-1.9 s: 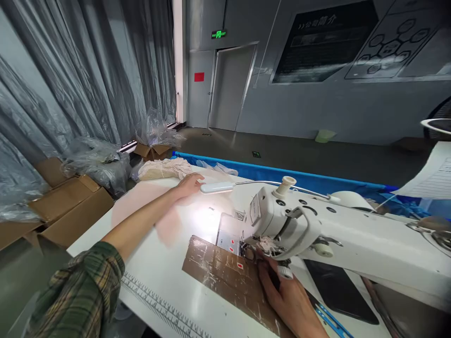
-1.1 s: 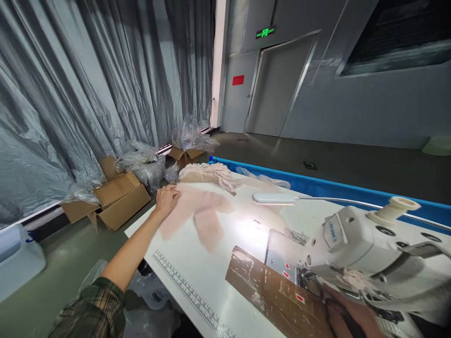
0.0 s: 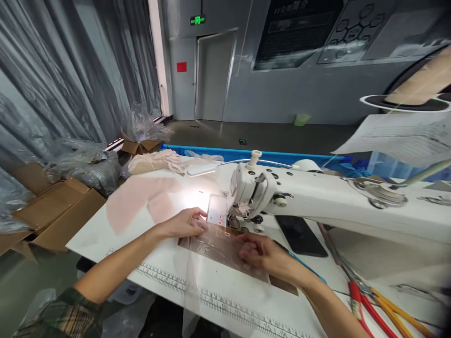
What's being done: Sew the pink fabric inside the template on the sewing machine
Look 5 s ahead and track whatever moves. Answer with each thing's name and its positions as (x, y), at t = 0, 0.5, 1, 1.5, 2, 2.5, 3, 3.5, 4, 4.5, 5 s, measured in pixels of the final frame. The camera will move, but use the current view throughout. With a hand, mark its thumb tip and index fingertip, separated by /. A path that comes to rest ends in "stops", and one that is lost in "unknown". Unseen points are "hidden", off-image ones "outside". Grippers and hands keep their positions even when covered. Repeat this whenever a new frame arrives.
sheer pink fabric piece: (220, 255) (224, 259) (224, 255) (220, 248) (225, 245) (208, 243) (209, 238) (212, 237) (211, 235) stops
left hand: (209, 235)/(208, 219) (210, 216)/(203, 216) (205, 209)/(199, 212) (199, 230)/(215, 233) (212, 255)/(224, 241) (208, 227)/(210, 224) (206, 234)/(202, 214) (209, 238)/(201, 214) (204, 236)/(200, 214) stops
right hand: (235, 253)/(231, 244) (238, 231)/(241, 237) (241, 226)/(242, 238) (240, 239)/(243, 234) (241, 240)/(254, 244) (214, 224)/(212, 222) (229, 247)/(219, 236) (233, 246)/(221, 233) (232, 246)/(222, 235) (234, 244)/(223, 231) (236, 257)/(221, 251)

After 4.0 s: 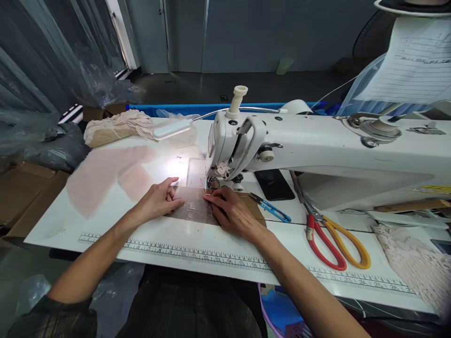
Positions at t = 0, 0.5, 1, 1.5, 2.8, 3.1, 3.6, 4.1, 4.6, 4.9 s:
sheer pink fabric piece: (192, 199) (193, 198) (192, 197) (195, 193) (197, 189) (198, 189) (197, 186) (199, 202) stops
left hand: (184, 201)/(180, 180) (185, 199)/(179, 180) (186, 199)/(179, 181) (202, 197)/(203, 194) (206, 195)/(205, 192) (205, 201)/(208, 195) (207, 196)/(206, 186) (195, 224)/(196, 219) (191, 215)/(195, 216) (197, 205)/(200, 205)
right hand: (213, 205)/(203, 197) (215, 203)/(204, 193) (217, 214)/(203, 211) (217, 214)/(203, 212) (218, 207)/(204, 201) (217, 207)/(204, 199) (219, 203)/(208, 194) (230, 194)/(219, 195) (227, 196)/(215, 190) (226, 196)/(215, 188)

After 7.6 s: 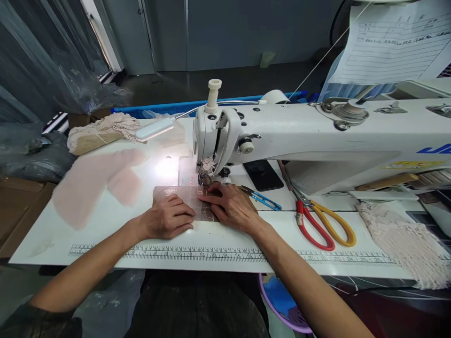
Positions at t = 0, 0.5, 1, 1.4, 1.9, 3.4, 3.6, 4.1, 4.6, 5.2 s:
sheer pink fabric piece: (189, 199) (188, 192) (189, 189) (188, 185) (186, 179) (182, 168) (181, 168) (180, 164) (179, 142) (175, 150)
left hand: (192, 224)/(192, 223) (188, 230)/(189, 225) (191, 227)/(192, 216) (193, 224)/(197, 209) (195, 214)/(194, 202) (195, 203)/(196, 182) (196, 202)/(196, 181) (192, 172)/(189, 164) (188, 146)/(188, 138) (189, 167)/(190, 154)
right hand: (211, 202)/(198, 197) (211, 203)/(199, 196) (209, 199)/(200, 192) (208, 199)/(200, 191) (207, 197)/(199, 187) (220, 177)/(216, 183) (215, 184)/(212, 185) (220, 185)/(216, 186) (222, 182)/(218, 188) (223, 183)/(220, 187)

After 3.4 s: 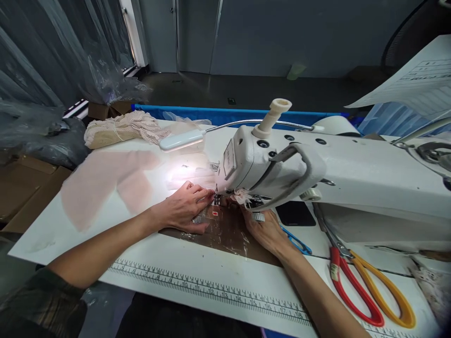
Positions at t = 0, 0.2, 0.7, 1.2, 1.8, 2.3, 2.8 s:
sheer pink fabric piece: (197, 182) (197, 182) (196, 177) (198, 152) (193, 161) hidden hidden
left hand: (208, 226)/(210, 201) (208, 225)/(211, 199) (208, 189)/(206, 179) (208, 159)/(208, 149) (206, 182)/(208, 168) unknown
right hand: (241, 202)/(233, 206) (234, 209)/(228, 207) (238, 210)/(233, 209) (243, 209)/(237, 213) (244, 209)/(239, 213) (242, 212)/(236, 206) (241, 213)/(234, 207)

